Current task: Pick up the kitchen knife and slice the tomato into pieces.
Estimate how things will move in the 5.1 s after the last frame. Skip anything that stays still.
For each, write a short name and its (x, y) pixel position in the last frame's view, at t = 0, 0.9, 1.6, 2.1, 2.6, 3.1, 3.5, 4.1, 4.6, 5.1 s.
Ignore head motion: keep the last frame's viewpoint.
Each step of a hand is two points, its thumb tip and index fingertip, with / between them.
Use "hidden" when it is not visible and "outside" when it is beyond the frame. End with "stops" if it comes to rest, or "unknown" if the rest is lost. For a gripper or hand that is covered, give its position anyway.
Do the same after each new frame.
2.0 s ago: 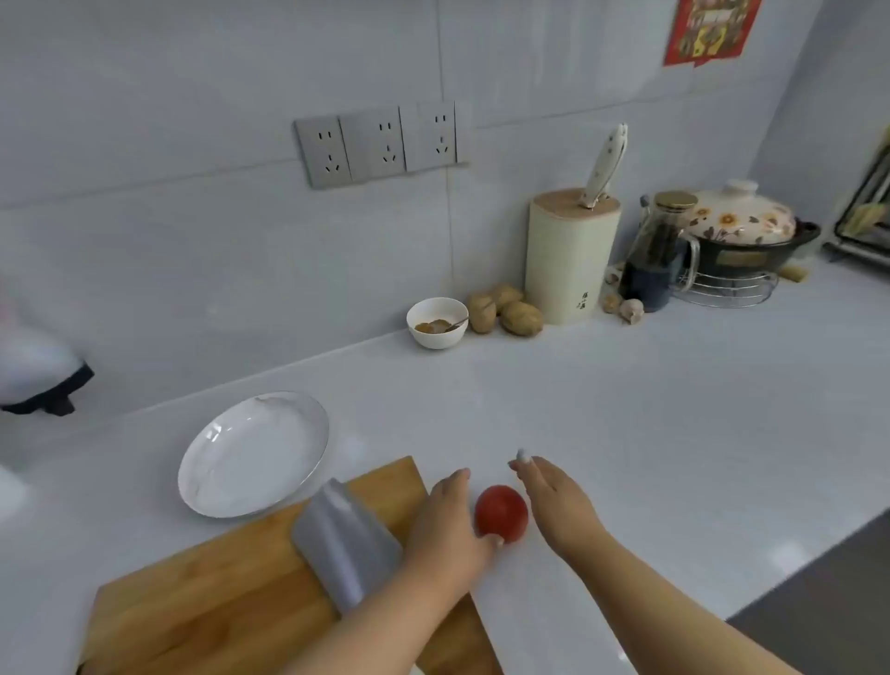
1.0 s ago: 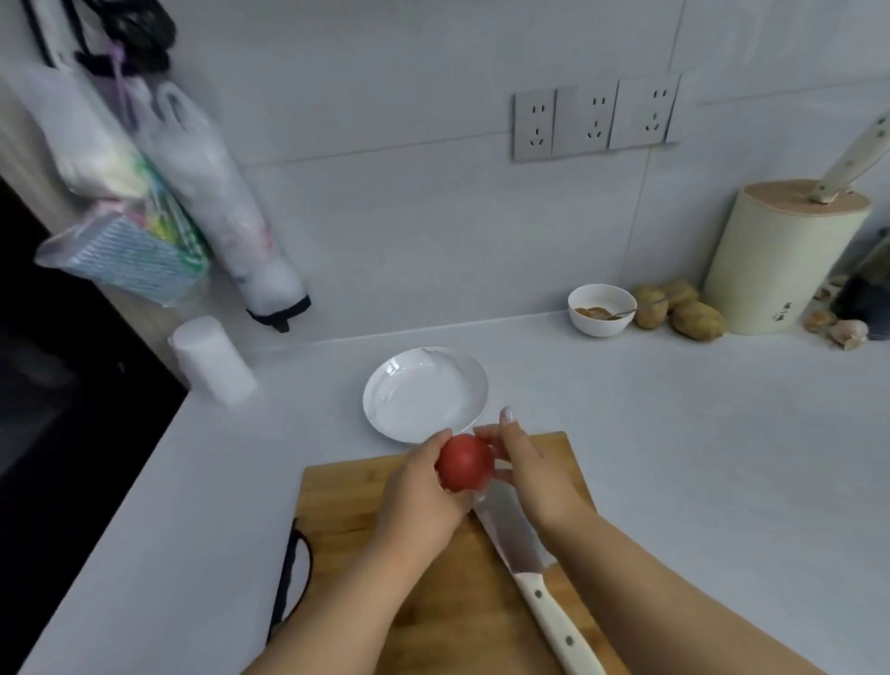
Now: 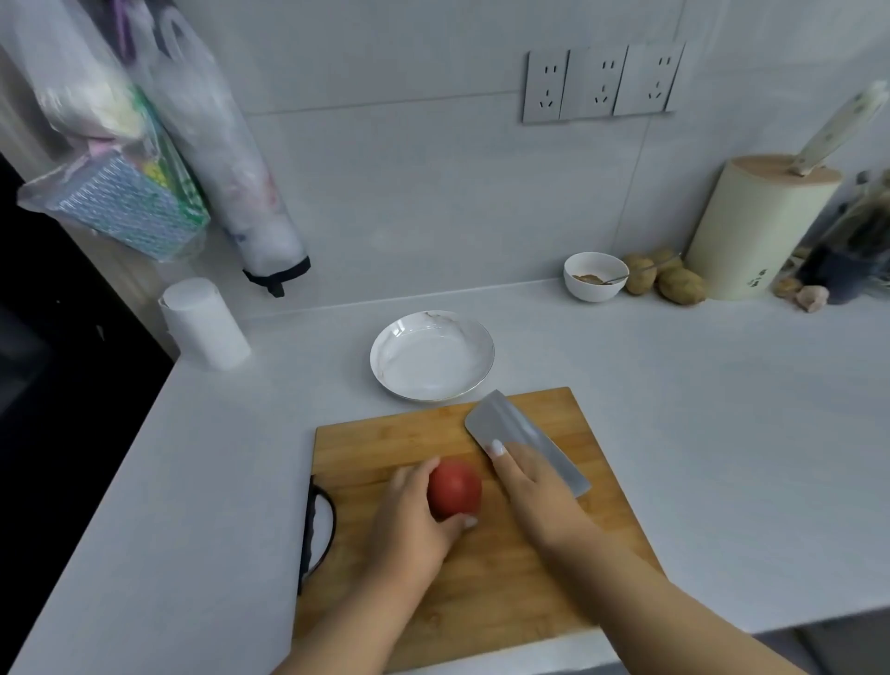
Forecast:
cleaver with white handle: (542, 459) (545, 457) (511, 468) (505, 466) (495, 460) (512, 476) (483, 472) (502, 465) (513, 472) (494, 468)
left hand: (478, 514)/(436, 448) (475, 485)/(457, 456) (467, 467)/(466, 452) (468, 467)/(469, 453) (468, 470)/(467, 456) (465, 468)/(465, 450) (465, 476)/(462, 458) (466, 469)/(464, 452) stops
right hand: (491, 442)/(483, 466) (568, 501)/(561, 487) (516, 442)/(553, 498) (511, 441)/(551, 490) (498, 433)/(537, 486) (514, 445)/(551, 499) (479, 447)/(521, 498) (512, 437)/(551, 488) (520, 443)/(566, 495) (495, 436)/(537, 491)

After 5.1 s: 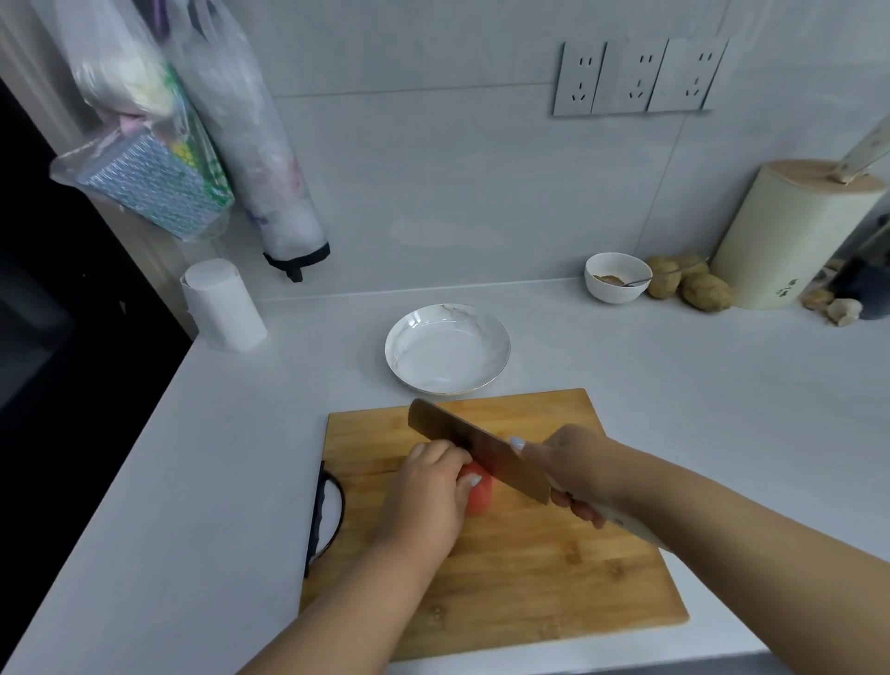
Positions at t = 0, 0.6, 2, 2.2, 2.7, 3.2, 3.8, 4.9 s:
cleaver with white handle: (506, 465) (475, 460) (497, 461) (516, 475) (484, 463) (481, 460) (503, 461) (493, 452)
left hand: (478, 464)/(476, 448) (475, 471)/(473, 460) (474, 473)/(470, 461) (473, 477)/(472, 462) (468, 478)/(467, 466) (474, 475)/(462, 460) (471, 486)/(460, 464) (463, 468)/(466, 459)
right hand: (509, 434)/(548, 491) (478, 442)/(520, 500) (503, 438)/(540, 497) (523, 457)/(561, 518) (488, 458)/(533, 497) (489, 463)/(530, 501) (515, 456)/(554, 506) (500, 440)/(545, 498)

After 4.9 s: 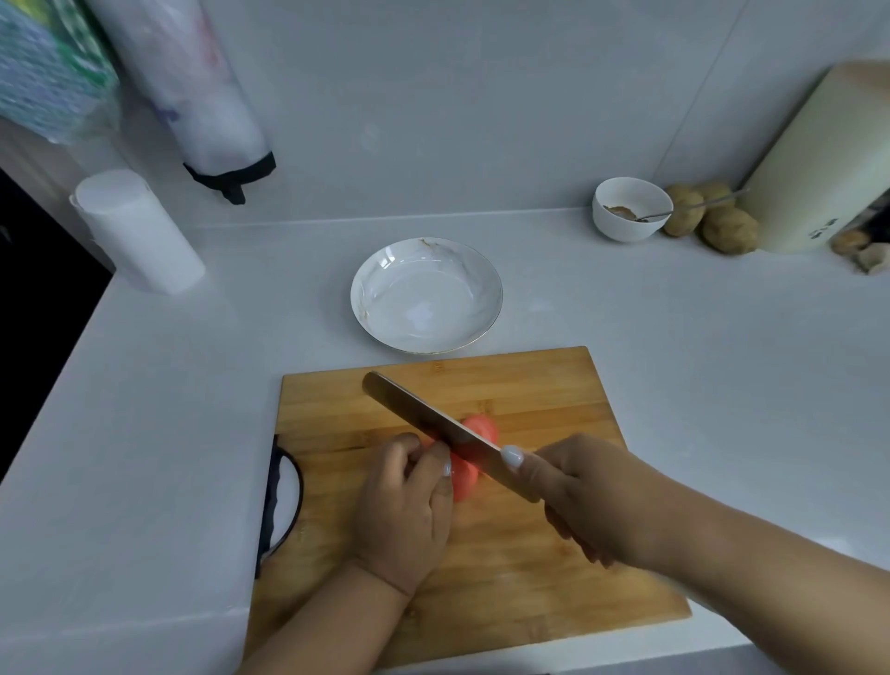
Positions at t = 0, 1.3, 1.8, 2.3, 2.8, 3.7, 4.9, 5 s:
cleaver with white handle: (485, 455) (472, 470) (508, 480) (510, 483) (506, 481) (477, 454) (478, 470) (499, 484)
right hand: (496, 442)/(550, 514) (484, 481)/(534, 535) (531, 477)/(583, 544) (532, 477)/(594, 542) (520, 475)/(565, 539) (484, 441)/(514, 506) (492, 461)/(535, 528) (513, 480)/(552, 545)

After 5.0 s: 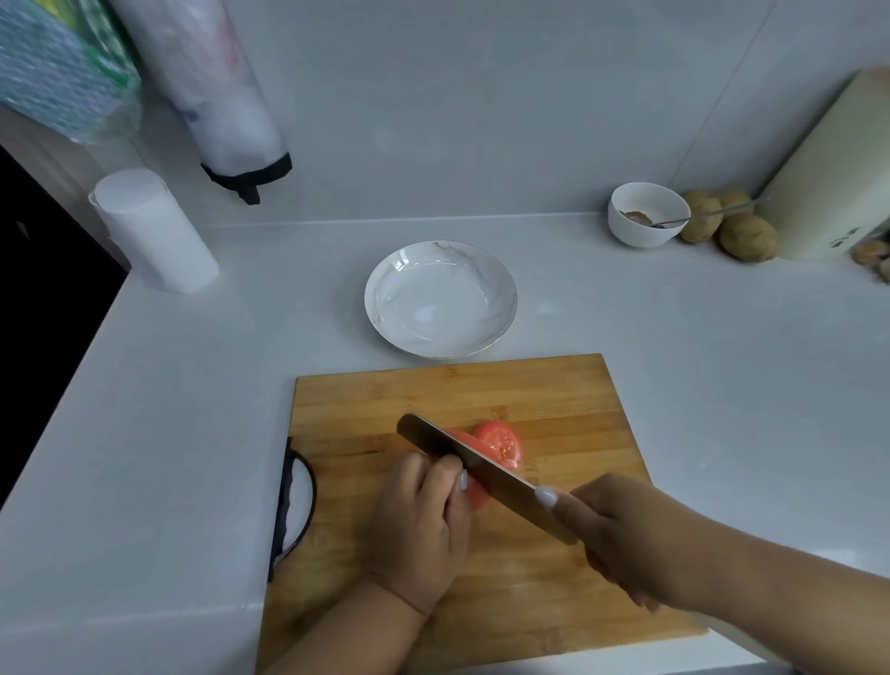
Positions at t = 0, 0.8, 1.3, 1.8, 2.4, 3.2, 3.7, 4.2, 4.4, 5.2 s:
cleaver with white handle: (517, 494) (504, 492) (533, 496) (496, 474) (517, 501) (518, 480) (531, 487) (536, 501) (529, 503) (485, 480)
right hand: (534, 492)/(569, 557) (518, 480)/(547, 544) (556, 489)/(601, 569) (511, 458)/(546, 534) (536, 494)/(559, 556) (533, 449)/(549, 510) (544, 456)/(582, 531) (557, 491)/(606, 567) (550, 498)/(591, 571) (492, 466)/(538, 535)

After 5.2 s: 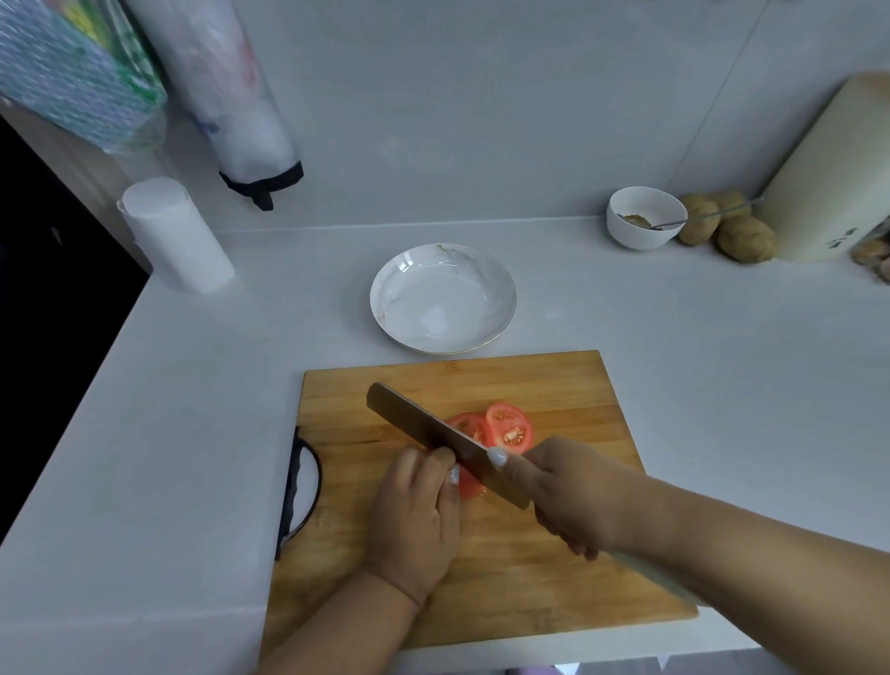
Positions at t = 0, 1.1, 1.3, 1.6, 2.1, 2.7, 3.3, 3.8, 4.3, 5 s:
cleaver with white handle: (478, 462) (501, 476) (517, 478) (525, 486) (498, 476) (485, 487) (483, 486) (500, 480) (504, 491) (475, 480)
thin tomato slice: hidden (392, 402) (399, 400) (401, 411) (391, 412) (380, 414) (381, 414) (382, 397) (385, 410) (368, 407)
left hand: (452, 466)/(457, 455) (453, 463)/(457, 459) (452, 465)/(457, 462) (451, 466)/(454, 463) (452, 469)/(456, 461) (452, 471)/(459, 466) (443, 485)/(452, 465) (444, 482)/(448, 470) stops
right hand: (484, 447)/(529, 516) (517, 459)/(550, 532) (540, 465)/(579, 542) (544, 476)/(586, 553) (513, 457)/(552, 539) (491, 469)/(517, 526) (490, 471)/(519, 532) (518, 468)/(553, 544) (520, 483)/(554, 555) (480, 463)/(522, 536)

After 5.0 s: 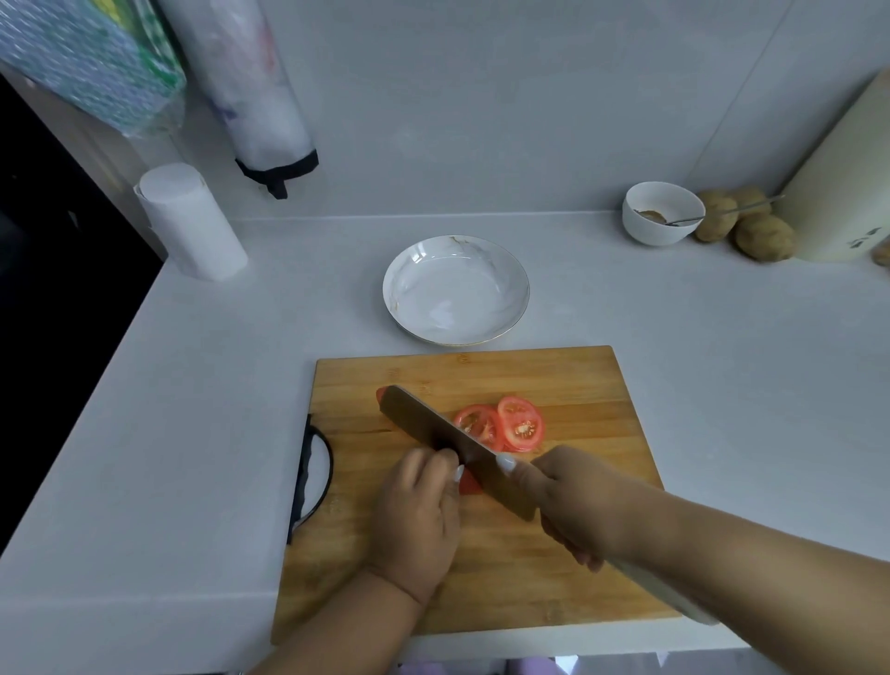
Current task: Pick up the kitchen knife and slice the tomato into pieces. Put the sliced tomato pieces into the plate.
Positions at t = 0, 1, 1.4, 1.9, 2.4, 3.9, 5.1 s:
cleaver with white handle: (488, 470) (478, 474) (494, 476) (520, 495) (476, 471) (527, 472) (574, 468)
thin tomato slice: (382, 395) (380, 400) (388, 395) (402, 412) (370, 393) (422, 418) (486, 378)
left hand: (457, 466)/(461, 462) (447, 478)/(455, 466) (442, 482)/(453, 469) (446, 477)/(455, 473) (444, 481)/(455, 473) (448, 474)/(452, 460) (504, 401)/(490, 378)
right hand: (494, 453)/(534, 528) (484, 462)/(511, 524) (503, 460)/(534, 526) (537, 487)/(566, 560) (486, 452)/(519, 519) (554, 480)/(610, 543) (602, 557)/(638, 537)

